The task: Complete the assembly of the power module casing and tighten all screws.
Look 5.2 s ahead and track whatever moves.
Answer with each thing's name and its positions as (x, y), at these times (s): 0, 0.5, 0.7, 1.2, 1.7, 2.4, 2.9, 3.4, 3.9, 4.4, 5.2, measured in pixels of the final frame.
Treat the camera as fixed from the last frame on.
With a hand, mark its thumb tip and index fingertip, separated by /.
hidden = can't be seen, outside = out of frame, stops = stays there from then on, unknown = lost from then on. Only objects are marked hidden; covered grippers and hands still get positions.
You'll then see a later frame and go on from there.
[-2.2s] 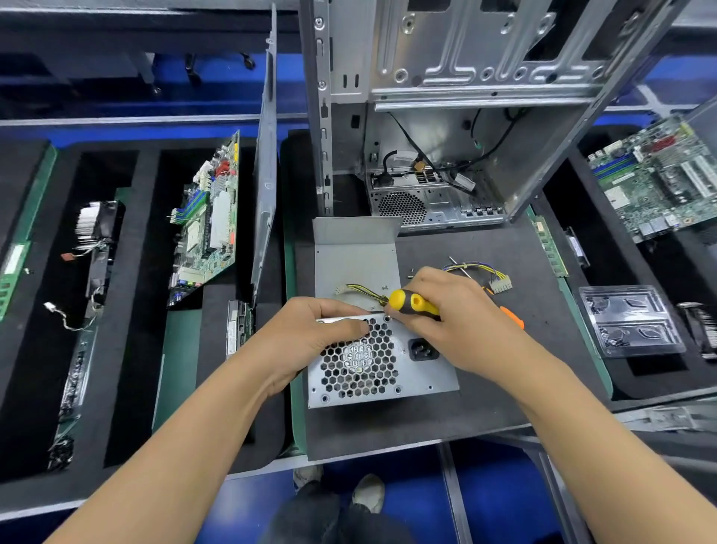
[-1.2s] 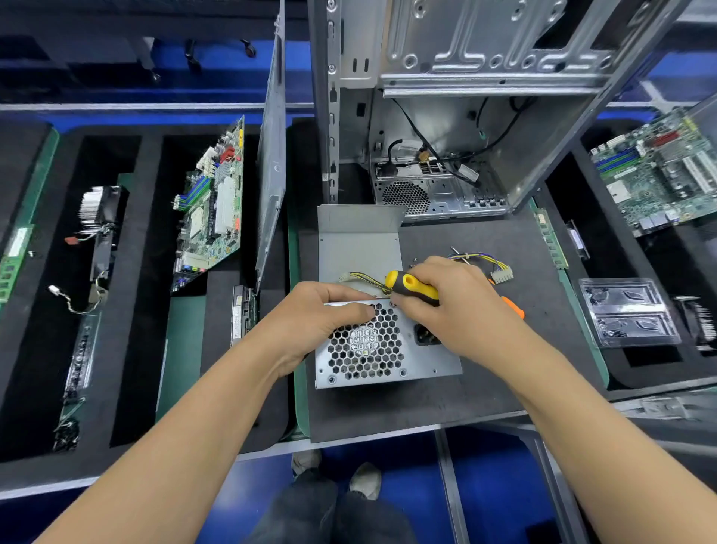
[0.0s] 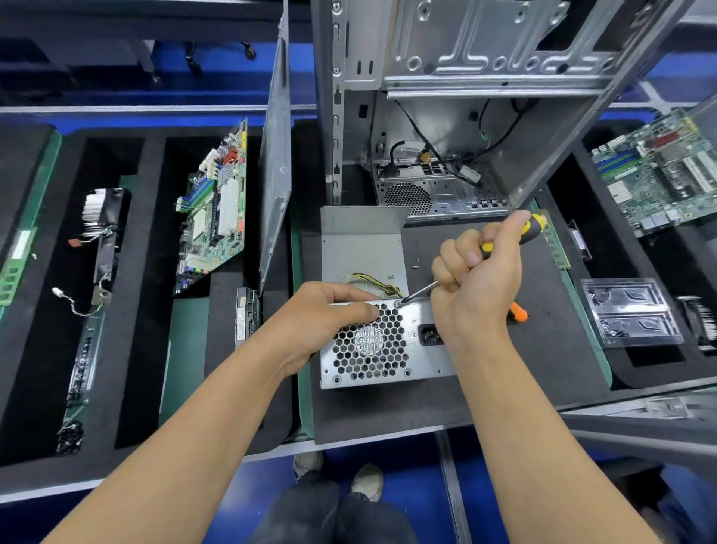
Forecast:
yellow and black screwdriver: (484, 250) (482, 250) (481, 248) (478, 241) (436, 235) (432, 256) (428, 265) (437, 250) (434, 258) (445, 259) (433, 242)
left hand: (377, 314)/(381, 309) (378, 314)/(382, 306) (377, 314)/(381, 308) (378, 314)/(381, 310) (376, 314)/(379, 310) (372, 312)/(382, 305) (373, 312)/(384, 308) (373, 312)/(385, 306) (374, 314)/(386, 307) (377, 315)/(390, 296) (348, 333)/(350, 308)
right hand: (518, 211)/(487, 247) (510, 213)/(481, 249) (508, 210)/(481, 248) (490, 205)/(462, 242) (442, 213)/(419, 218) (404, 251)/(422, 231) (416, 232)/(444, 231) (409, 259)/(433, 248) (425, 263)/(428, 245) (413, 272)/(445, 265) (439, 260)/(446, 258)

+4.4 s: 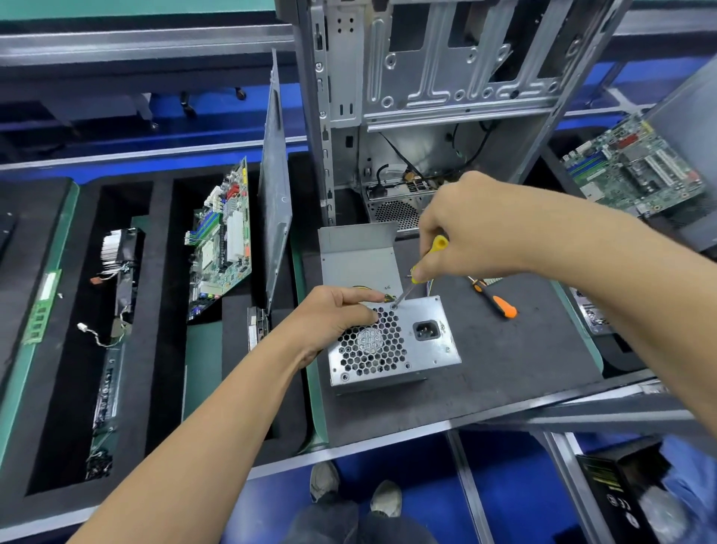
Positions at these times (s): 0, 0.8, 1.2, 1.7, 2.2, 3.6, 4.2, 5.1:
silver power supply unit with fan grille: (393, 342) (392, 342) (392, 341) (377, 351) (371, 349) (376, 350) (374, 353) (389, 342)
yellow and black screwdriver: (426, 261) (423, 251) (445, 233) (331, 309) (319, 303) (327, 331) (320, 340) (373, 267)
left hand: (376, 319)/(386, 301) (350, 335)/(351, 315) (342, 332)/(344, 311) (333, 335)/(344, 325) (331, 326)/(348, 323) (337, 318)/(348, 309) stops
right hand: (400, 274)/(426, 266) (429, 267)/(436, 265) (452, 254)/(458, 263) (351, 315)/(355, 311) (339, 312)/(350, 304) (375, 325)/(348, 319) (368, 302)/(351, 314) (398, 264)/(393, 281)

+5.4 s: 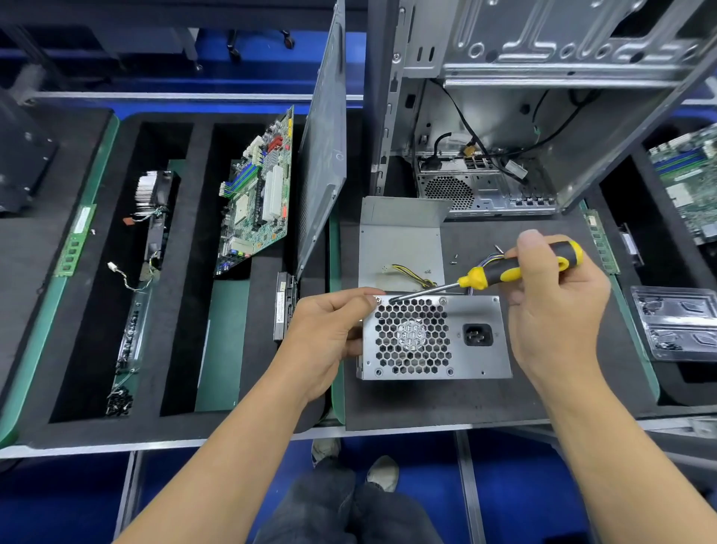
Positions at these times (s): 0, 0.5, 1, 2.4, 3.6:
yellow and black screwdriver: (487, 275) (467, 271) (456, 269) (405, 266) hidden
left hand: (376, 300)/(393, 297) (375, 300)/(389, 295) (374, 299)/(392, 296) (380, 315)/(389, 299) (384, 314)/(392, 298)
right hand: (520, 233)/(514, 263) (495, 229)/(488, 261) (471, 225)/(473, 252) (390, 245)/(415, 240) unknown

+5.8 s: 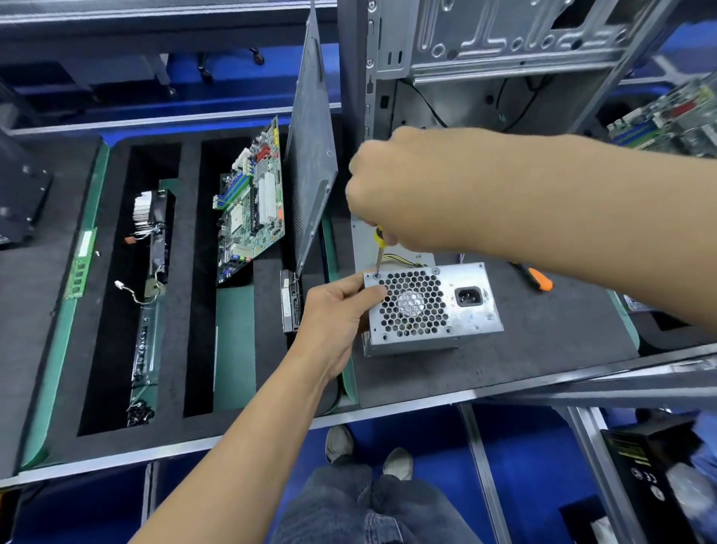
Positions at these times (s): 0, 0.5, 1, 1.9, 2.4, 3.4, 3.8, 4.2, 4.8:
silver power supply unit with fan grille: (431, 305) (431, 304) (429, 298) (439, 288) (439, 303) stops
yellow and black screwdriver: hidden hidden (400, 235) (432, 241) (426, 238) (431, 251) (417, 290) (472, 268) (451, 340)
small silver screw: hidden hidden hidden hidden hidden hidden hidden (448, 296) (446, 326)
left hand: (383, 291)/(387, 276) (381, 291)/(387, 276) (377, 287)/(383, 274) (373, 274)/(379, 286) (352, 301)/(349, 296) (409, 269)/(429, 276) (408, 304)/(428, 305) (389, 300)/(399, 301) (378, 308)/(371, 298)

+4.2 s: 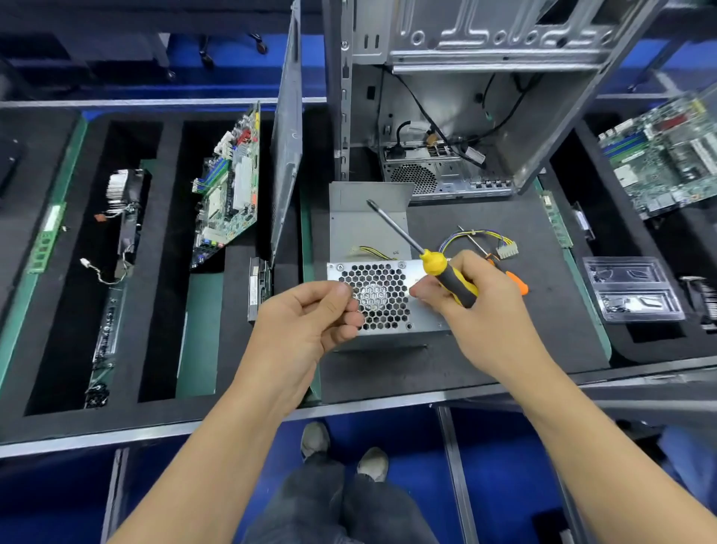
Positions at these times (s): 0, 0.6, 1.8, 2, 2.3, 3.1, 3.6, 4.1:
yellow and black screwdriver: (436, 265) (411, 338) (457, 324) (478, 266) (509, 283) (505, 298) (484, 286) (453, 288)
small silver screw: (410, 292) (408, 323) (410, 326) (410, 326) (412, 326) (417, 325) stops
left hand: (346, 292)/(357, 294) (336, 300)/(331, 290) (312, 301)/(311, 290) (335, 278)/(331, 284) (411, 325)/(411, 318) stops
right hand: (417, 283)/(444, 296) (429, 332)/(434, 337) (428, 329)/(465, 332) (504, 283)/(497, 287) (551, 256)/(540, 277) (531, 263)/(523, 290) (468, 291)/(480, 263) (427, 260)/(458, 260)

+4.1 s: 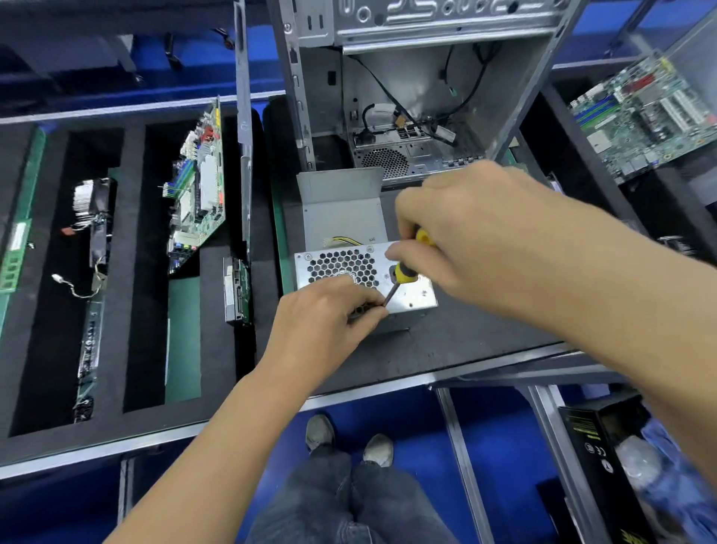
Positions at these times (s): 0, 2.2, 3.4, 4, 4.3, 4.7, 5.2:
silver power supply unit with fan grille: (367, 277) (361, 274) (360, 299) stops
yellow and black screwdriver: (408, 267) (396, 283) (454, 211) (339, 196) (282, 235) (178, 338) (143, 355)
small silver screw: (384, 303) (381, 308) (374, 314) hidden hidden hidden hidden
left hand: (382, 308)/(381, 304) (383, 316)/(378, 306) (365, 199)/(363, 200) (242, 297)/(260, 296) (197, 341)/(213, 340) (24, 402)/(55, 376) (73, 379)/(85, 361)
right hand: (379, 241)/(411, 238) (378, 238)/(401, 235) (479, 190)/(470, 220) (344, 207)/(337, 228) (288, 253)/(282, 246) (175, 352)/(181, 348) (138, 366)/(144, 364)

